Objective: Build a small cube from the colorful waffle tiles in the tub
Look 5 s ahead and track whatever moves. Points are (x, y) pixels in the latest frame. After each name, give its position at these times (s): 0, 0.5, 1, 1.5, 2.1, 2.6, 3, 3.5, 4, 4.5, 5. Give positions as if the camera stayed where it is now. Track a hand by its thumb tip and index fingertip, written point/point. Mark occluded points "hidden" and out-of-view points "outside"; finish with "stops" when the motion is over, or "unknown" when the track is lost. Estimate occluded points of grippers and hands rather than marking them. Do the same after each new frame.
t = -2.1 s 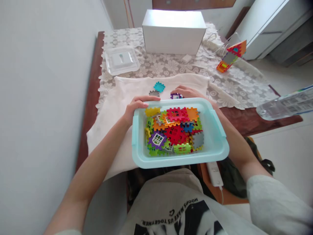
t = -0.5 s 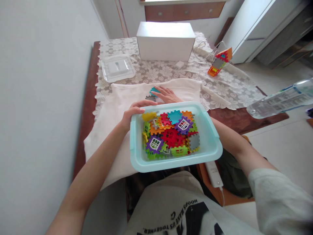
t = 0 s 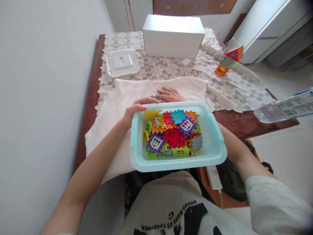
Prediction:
teal waffle tile: (161, 94) (164, 100) (168, 97) (167, 97) (165, 96) (164, 98) (163, 99) (165, 96) (166, 93) (167, 90) (167, 91)
left hand: (147, 109)/(158, 104) (142, 92)/(152, 99) (155, 103)/(154, 95) (159, 102)/(156, 94) (157, 98)/(157, 92) (160, 99)/(159, 94) (161, 97)/(159, 97) (163, 100)/(159, 98) (163, 99)/(158, 97) (161, 91)/(160, 89) (164, 94)/(162, 90)

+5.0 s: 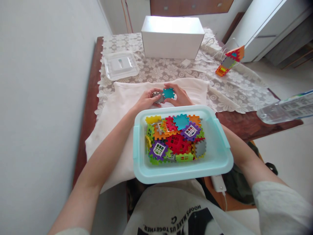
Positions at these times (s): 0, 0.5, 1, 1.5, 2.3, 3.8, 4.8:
right hand: (165, 101)/(164, 86) (164, 103)/(160, 91) (162, 103)/(157, 92) (162, 104)/(155, 92) (161, 104)/(155, 94) (164, 94)/(169, 103) (162, 95)/(166, 101)

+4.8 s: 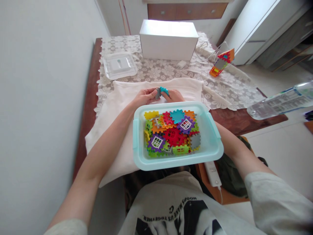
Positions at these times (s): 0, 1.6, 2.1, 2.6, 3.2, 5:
teal waffle tile: (164, 91) (162, 92) (160, 88) (156, 89) (159, 85) (156, 81)
gray waffle tile: (195, 140) (192, 140) (189, 103) (161, 89) (160, 90) (152, 83)
left hand: (161, 90)/(161, 91) (158, 92)/(160, 88) (158, 90)/(156, 86) (155, 88)/(156, 86) (158, 92)/(158, 86) (154, 82)/(147, 82)
right hand: (160, 93)/(163, 100) (194, 137)/(195, 140) (191, 103)/(193, 102) (162, 84)/(163, 83) (163, 85)/(165, 85) unknown

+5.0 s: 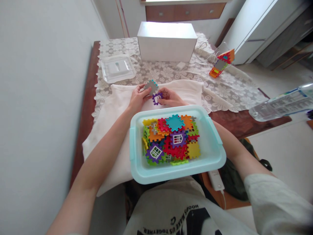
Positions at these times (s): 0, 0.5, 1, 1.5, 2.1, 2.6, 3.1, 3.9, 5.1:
teal waffle tile: (155, 84) (156, 84) (155, 82) (154, 85) (156, 87) (157, 88) (158, 87) (158, 86) (152, 90)
purple window tile: (178, 139) (178, 139) (178, 139) (178, 139) (178, 139) (178, 142) (176, 153) stops
purple window tile: hidden (164, 95) (164, 88) (161, 91) (202, 127) (197, 139) (193, 148) (197, 153) (197, 153)
yellow waffle tile: (194, 150) (194, 150) (194, 150) (194, 150) (194, 150) hidden hidden (187, 143) (165, 86)
left hand: (152, 86)/(146, 86) (153, 87)/(147, 86) (152, 84)/(148, 86) (148, 81)/(150, 87) (151, 83)/(148, 87) (150, 82)/(150, 87) (152, 83)/(151, 87) (151, 84)/(151, 87) (142, 77)/(146, 84)

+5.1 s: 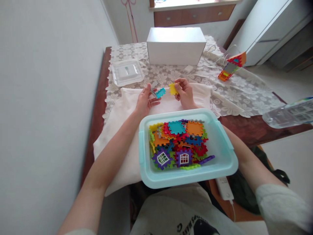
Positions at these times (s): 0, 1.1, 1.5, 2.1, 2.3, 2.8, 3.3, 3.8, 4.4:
teal waffle tile: (160, 93) (165, 101) (166, 102) hidden hidden hidden (166, 102) hidden hidden
gray waffle tile: (154, 91) hidden hidden (161, 90) stops
yellow waffle tile: (174, 89) (166, 95) stops
left hand: (151, 80)/(154, 87) (159, 89)/(162, 89) (161, 91)/(161, 90) (160, 93)/(159, 88) (160, 93)/(159, 88) (169, 97)/(160, 89) (168, 98)/(160, 89) stops
right hand: (175, 83)/(175, 83) (164, 96)/(167, 90) (164, 97)/(167, 91) (163, 97)/(167, 91) (163, 97)/(166, 91) (163, 97)/(166, 91) (167, 95)/(169, 85) (165, 98)/(160, 86) (166, 97)/(164, 86)

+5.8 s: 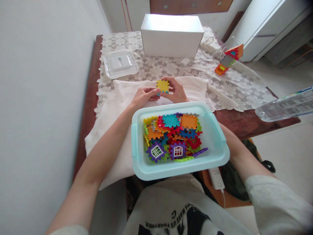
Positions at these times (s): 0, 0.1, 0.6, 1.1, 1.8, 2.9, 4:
teal waffle tile: (163, 93) (162, 93) (161, 96) (164, 98) (164, 99) (163, 99) (160, 102)
yellow waffle tile: (163, 86) (162, 85) (160, 88) (161, 91) (162, 92) (160, 92) (157, 97)
right hand: (158, 95)/(157, 79) (158, 95)/(157, 80) (158, 100)/(153, 82) (157, 102)/(153, 86) (156, 100)/(152, 87) (156, 100)/(151, 83) (155, 104)/(150, 89)

